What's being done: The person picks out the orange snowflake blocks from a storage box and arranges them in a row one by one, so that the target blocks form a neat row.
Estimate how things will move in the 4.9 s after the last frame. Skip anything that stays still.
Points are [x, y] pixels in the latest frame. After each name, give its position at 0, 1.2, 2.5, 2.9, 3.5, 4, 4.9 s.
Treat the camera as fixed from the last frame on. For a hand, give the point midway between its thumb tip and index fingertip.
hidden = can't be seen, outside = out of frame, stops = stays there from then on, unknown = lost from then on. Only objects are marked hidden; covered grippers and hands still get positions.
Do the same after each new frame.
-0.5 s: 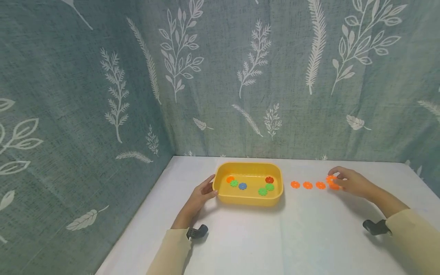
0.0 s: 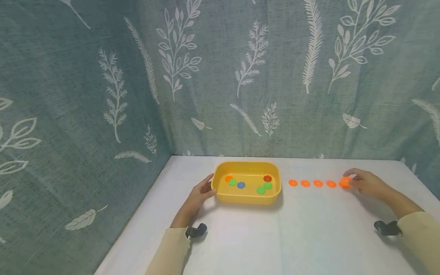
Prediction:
orange snowflake block: [346, 181] hidden hidden hidden [370, 186] stops

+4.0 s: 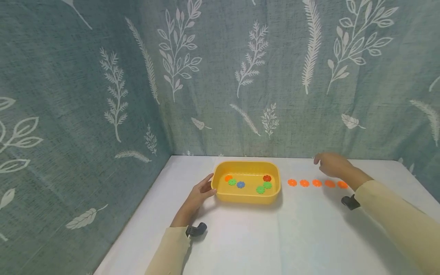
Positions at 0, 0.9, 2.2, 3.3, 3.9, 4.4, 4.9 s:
orange snowflake block: [228, 178] [228, 178] [229, 178] [235, 179] [236, 179] [238, 178] [246, 173]
right hand: [311, 166] [261, 165] [225, 177] [232, 178] [232, 177] [232, 176] [240, 172]

